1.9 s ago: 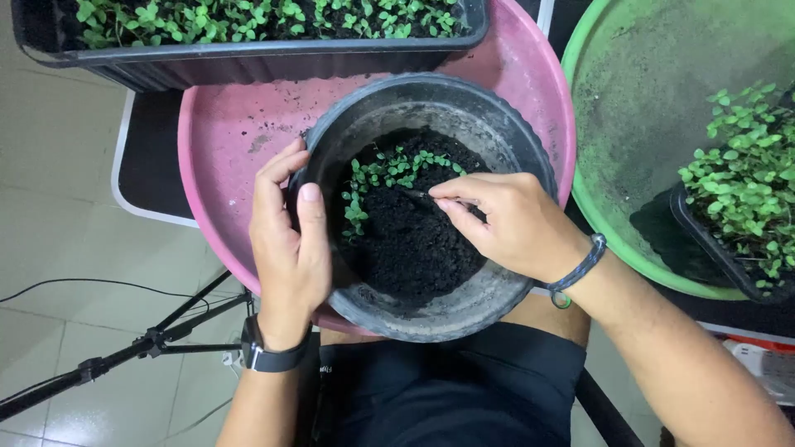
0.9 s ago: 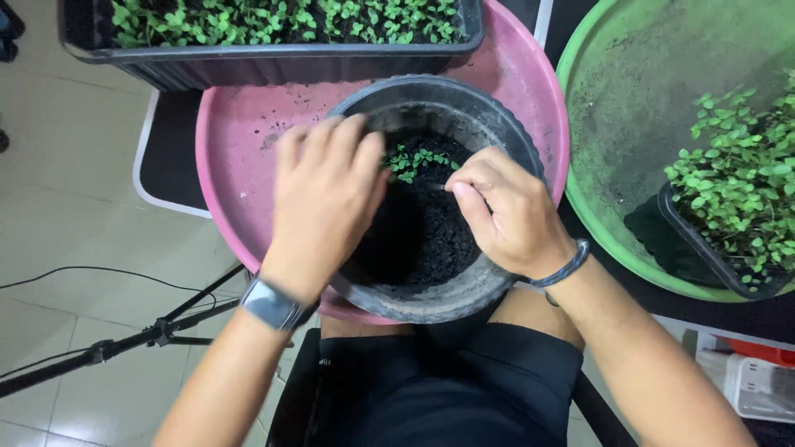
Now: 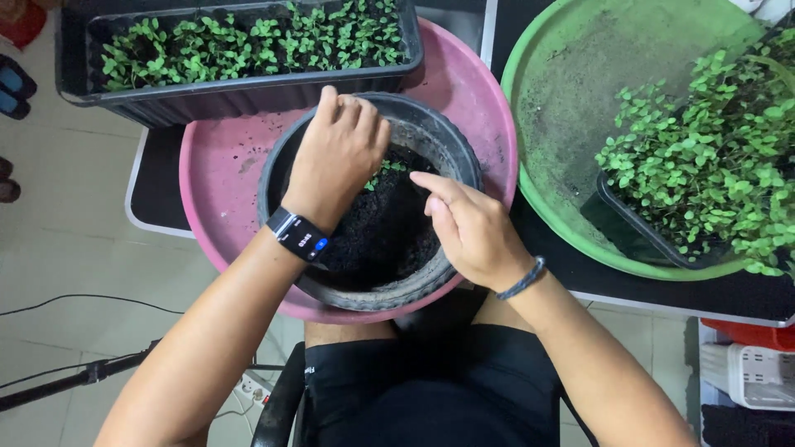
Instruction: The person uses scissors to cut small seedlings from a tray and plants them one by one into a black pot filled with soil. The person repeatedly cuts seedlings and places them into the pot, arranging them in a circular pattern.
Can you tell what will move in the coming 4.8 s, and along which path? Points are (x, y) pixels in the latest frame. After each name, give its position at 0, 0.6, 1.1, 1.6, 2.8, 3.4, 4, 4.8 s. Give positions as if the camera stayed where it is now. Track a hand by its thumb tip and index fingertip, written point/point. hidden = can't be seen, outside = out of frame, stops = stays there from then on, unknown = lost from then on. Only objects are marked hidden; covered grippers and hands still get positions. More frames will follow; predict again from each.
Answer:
thin metal planting tool: hidden hidden (435, 187) (434, 185) (395, 145) (375, 159) hidden hidden
left hand: (370, 131)/(373, 120) (310, 94)/(325, 98) (311, 110)/(325, 100) (272, 106)/(290, 96) (274, 211)/(280, 186) stops
right hand: (436, 199)/(411, 176) (440, 195)/(418, 187) (438, 184)/(426, 186) (431, 180)/(435, 183) (399, 144)/(393, 146) (386, 161)/(380, 160) (380, 168)/(375, 172) (390, 171)/(383, 176)

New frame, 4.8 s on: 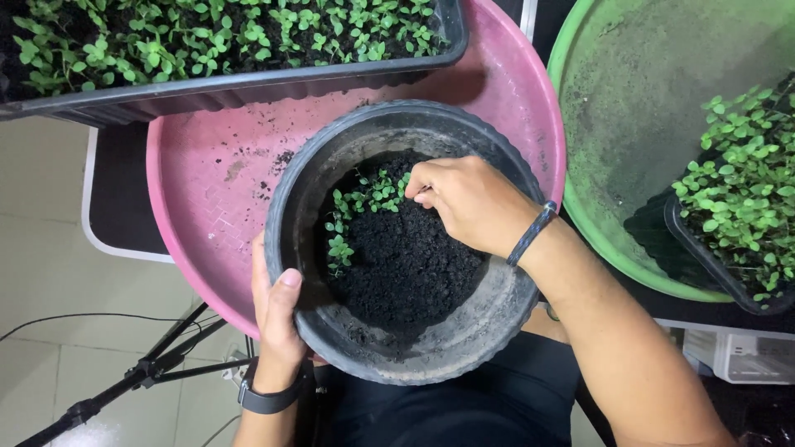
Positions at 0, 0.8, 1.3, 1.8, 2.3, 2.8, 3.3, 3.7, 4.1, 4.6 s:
right hand: (425, 193)/(416, 199) (416, 196)/(416, 199) (416, 197)/(418, 201) (414, 196)/(414, 200) (396, 194)/(426, 189) (409, 190)/(412, 198) (407, 193)/(415, 201) (404, 201)/(422, 196) (419, 190)/(410, 194) (415, 191)/(417, 195)

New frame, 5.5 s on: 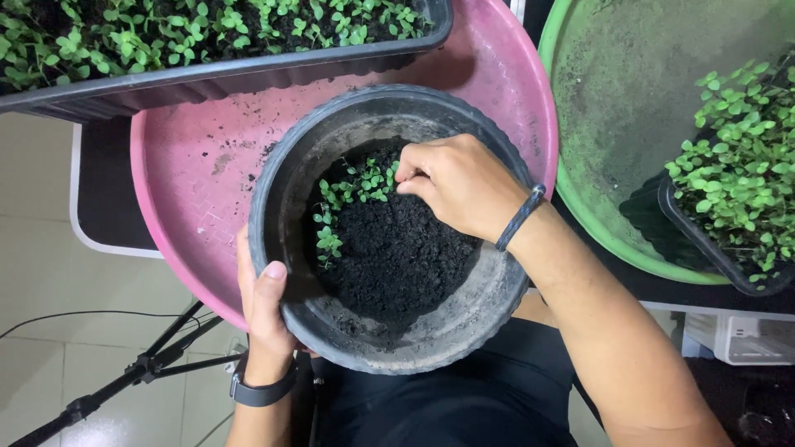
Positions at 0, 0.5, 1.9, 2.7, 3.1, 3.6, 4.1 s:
right hand: (400, 185)/(408, 184) (390, 187)/(409, 183) (399, 180)/(403, 185) (400, 161)/(400, 168) (398, 192)/(411, 186) (397, 161)/(399, 166) (402, 177)/(404, 183)

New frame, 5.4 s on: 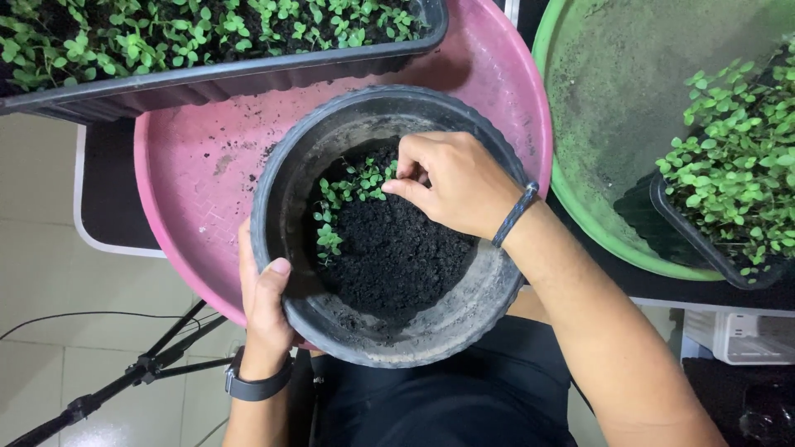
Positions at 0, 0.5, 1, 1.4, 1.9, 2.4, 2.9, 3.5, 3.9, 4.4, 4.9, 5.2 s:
round black pot with soil: (391, 226) (391, 226) (391, 226) (391, 226) (389, 225) (380, 212) stops
scissors with gray and green handles: hidden hidden hidden hidden hidden (579, 302) (553, 264) (614, 348) (740, 309) (731, 303) (685, 289) (686, 288)
left hand: (285, 258)/(281, 210) (287, 261)/(282, 207) (288, 260)/(283, 206) (287, 260)/(280, 204) (281, 256)/(277, 205) (243, 277)/(206, 252) (590, 409)/(594, 400) (579, 288)/(580, 279) (661, 224)/(647, 216) (681, 200)/(667, 182) (663, 206)/(673, 198) (699, 203)/(697, 189)
right hand: (390, 184)/(409, 180) (392, 163)/(395, 173) (391, 164)/(405, 169) (391, 162)/(402, 168) (401, 179)/(387, 165) (560, 167)/(551, 170) (551, 293)/(565, 282) (628, 393)/(628, 381) (734, 382)/(674, 318) outside/(688, 335) (751, 354)/(656, 325) (747, 346)/(654, 317)

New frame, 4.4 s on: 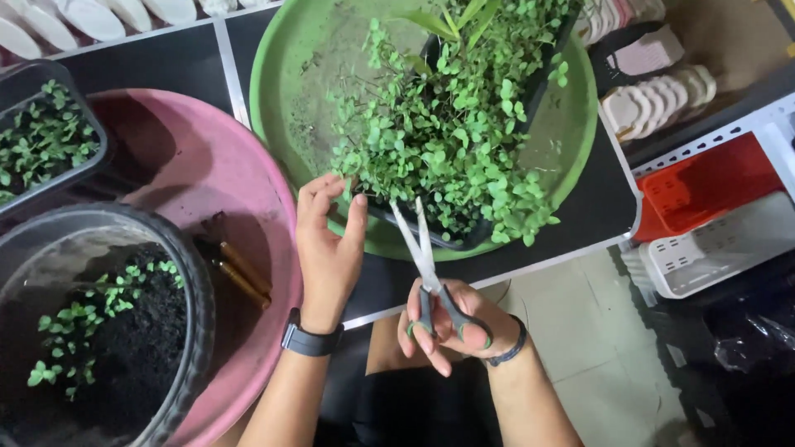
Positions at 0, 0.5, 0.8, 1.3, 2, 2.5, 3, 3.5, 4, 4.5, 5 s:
scissors with gray and green handles: (427, 273) (410, 274) (418, 271) (425, 269) (429, 286) (444, 283) (449, 283) (457, 271) (460, 269) (457, 281) (444, 297)
small bunch of seedling cuttings: hidden (348, 192) (351, 188) (356, 235) (370, 226) (391, 203) (362, 149) (373, 171) (372, 237) (373, 255) (363, 258)
left hand: (357, 197)/(350, 185) (343, 209)/(346, 199) (370, 193)/(362, 182) (367, 235)/(370, 233) (374, 242)/(369, 245) (407, 227)/(390, 208) (371, 156)/(372, 166) (394, 181)/(382, 166) (396, 230)/(392, 227) (389, 236)/(389, 240) (367, 240)/(372, 231)
right hand: (482, 335)/(418, 320) (458, 318)/(410, 319) (461, 310)/(412, 311) (462, 305)/(415, 305) (467, 330)/(425, 318) (479, 330)/(435, 312) (486, 336)/(445, 310) (487, 321)/(446, 304) (487, 315)/(439, 295) (494, 326)/(451, 312) (483, 339)/(442, 324)

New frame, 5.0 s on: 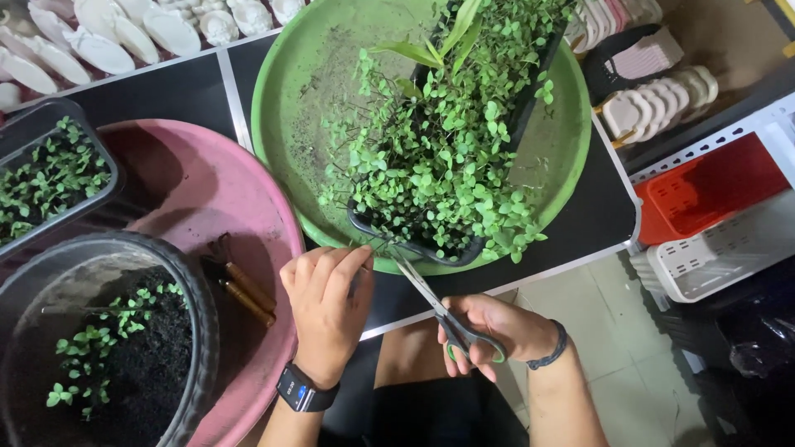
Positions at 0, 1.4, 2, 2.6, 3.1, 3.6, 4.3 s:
scissors with gray and green handles: (441, 310) (426, 298) (423, 295) (375, 318) (349, 301) (352, 278) (182, 364)
small bunch of seedling cuttings: (360, 276) (369, 280) (331, 299) (274, 328) (129, 414) outside (59, 438)
left hand: (363, 258)/(367, 249) (376, 266)/(374, 263) (378, 268)/(383, 272) (284, 309)/(269, 316) (160, 378)/(77, 372) outside (86, 429)/outside
right hand: (478, 352)/(441, 337) (463, 337)/(428, 334) (454, 339)/(426, 331) (379, 362)/(387, 339) (360, 343)/(372, 306) (371, 317)/(376, 284) outside

